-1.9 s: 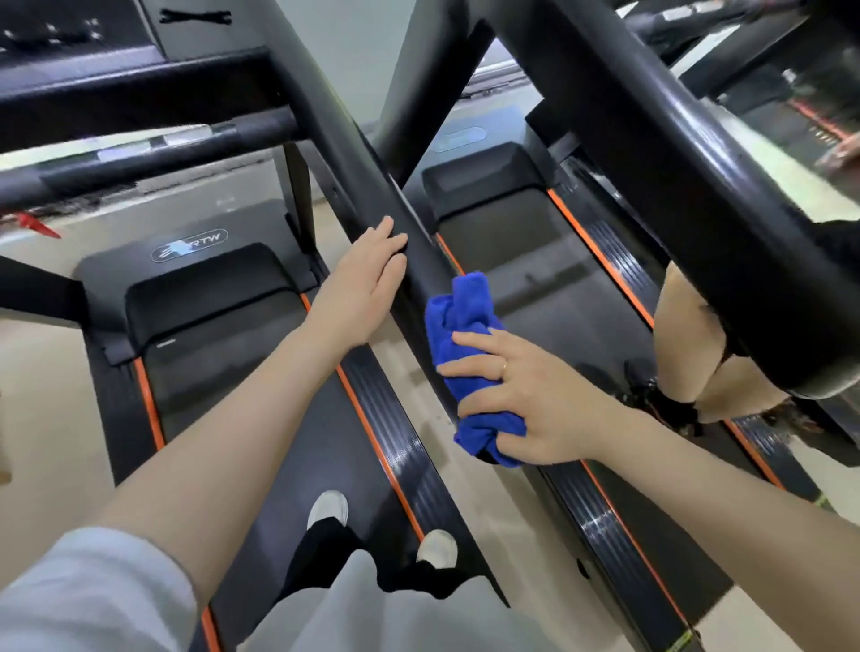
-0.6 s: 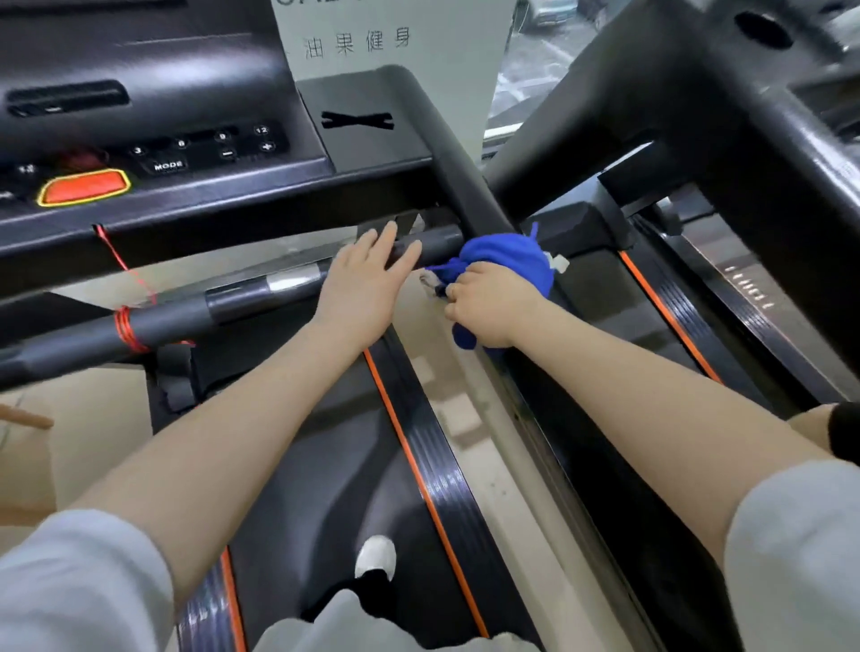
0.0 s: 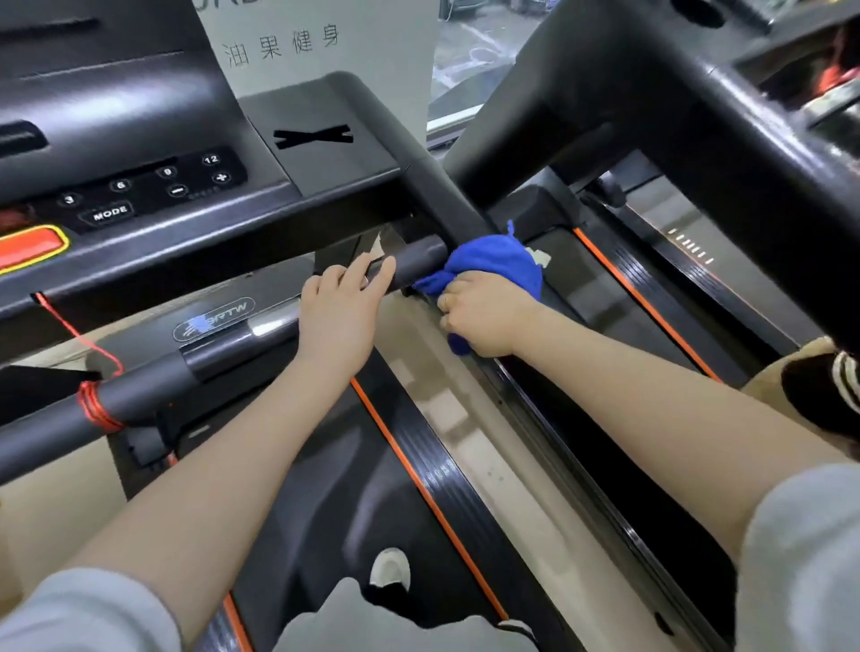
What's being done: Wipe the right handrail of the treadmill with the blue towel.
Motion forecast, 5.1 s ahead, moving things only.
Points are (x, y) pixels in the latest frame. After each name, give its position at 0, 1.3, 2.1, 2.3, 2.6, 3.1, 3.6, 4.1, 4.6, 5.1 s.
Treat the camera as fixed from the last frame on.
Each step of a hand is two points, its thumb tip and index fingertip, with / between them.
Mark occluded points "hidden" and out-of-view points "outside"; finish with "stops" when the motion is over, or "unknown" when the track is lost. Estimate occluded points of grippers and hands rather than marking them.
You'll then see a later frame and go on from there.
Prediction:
bright blue towel with white tag: (489, 273) (809, 601) (773, 582) (743, 564) (715, 563) (809, 624) (831, 625) (454, 414) (441, 339) (563, 438)
left hand: (352, 304)/(382, 249) (690, 515)/(613, 454) (704, 565)/(643, 497) (668, 545)/(667, 509) (688, 539)/(715, 546) (654, 532)/(632, 502) (663, 528)/(643, 497) (408, 455)/(421, 407) (334, 351)/(334, 281) (383, 453)/(403, 391)
right hand: (471, 327)/(465, 330) (835, 651)/(784, 551) (778, 623)/(754, 545) (713, 626)/(712, 619) (718, 632)/(704, 629) outside/(821, 588) (837, 632)/(805, 597) (486, 460)/(474, 457) (462, 346)/(455, 334) (565, 480)/(550, 461)

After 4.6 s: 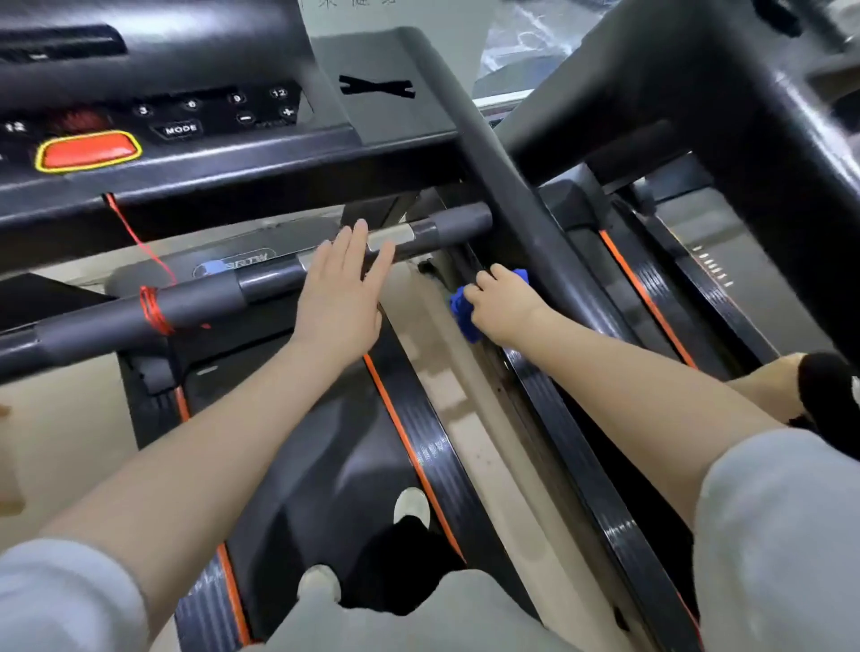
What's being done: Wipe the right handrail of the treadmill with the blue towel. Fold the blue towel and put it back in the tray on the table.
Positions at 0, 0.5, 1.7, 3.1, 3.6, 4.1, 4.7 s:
bright blue towel with white tag: (469, 308) (571, 418) outside hidden hidden hidden hidden
left hand: (371, 299)/(382, 231) (402, 403)/(430, 348) outside unknown
right hand: (489, 317)/(482, 305) (567, 457)/(555, 438) outside unknown

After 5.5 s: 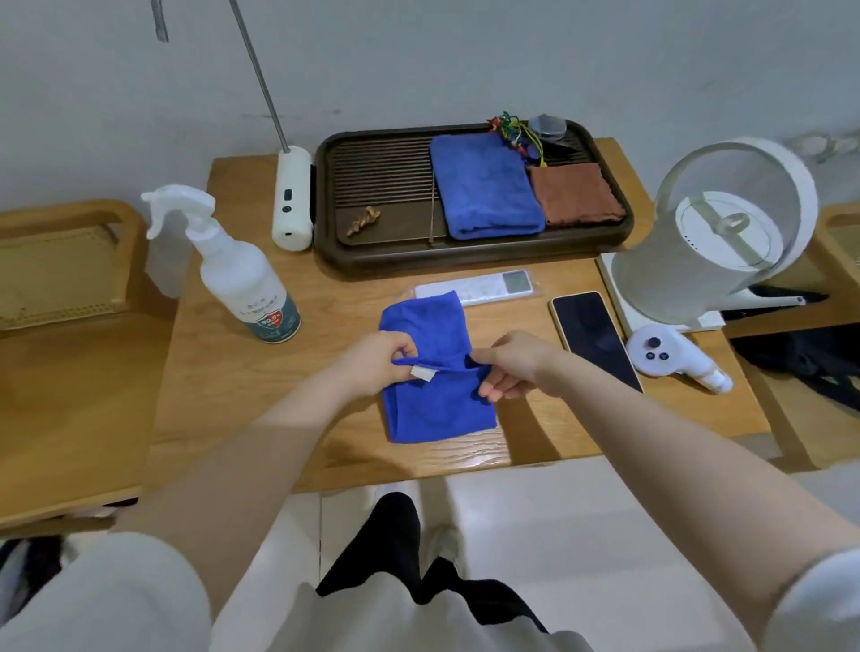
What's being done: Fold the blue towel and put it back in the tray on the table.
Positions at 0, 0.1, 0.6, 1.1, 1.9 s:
bright blue towel with white tag: (435, 370) (436, 367) (425, 357) (435, 372) (479, 198)
left hand: (419, 376)/(415, 363) (410, 358)/(409, 332) (418, 411)/(413, 406) (424, 352)/(412, 323) (454, 197)/(472, 177)
right hand: (472, 355)/(479, 370) (465, 345)/(478, 339) (464, 401)/(465, 396) (451, 353)/(467, 329) (483, 184)/(477, 191)

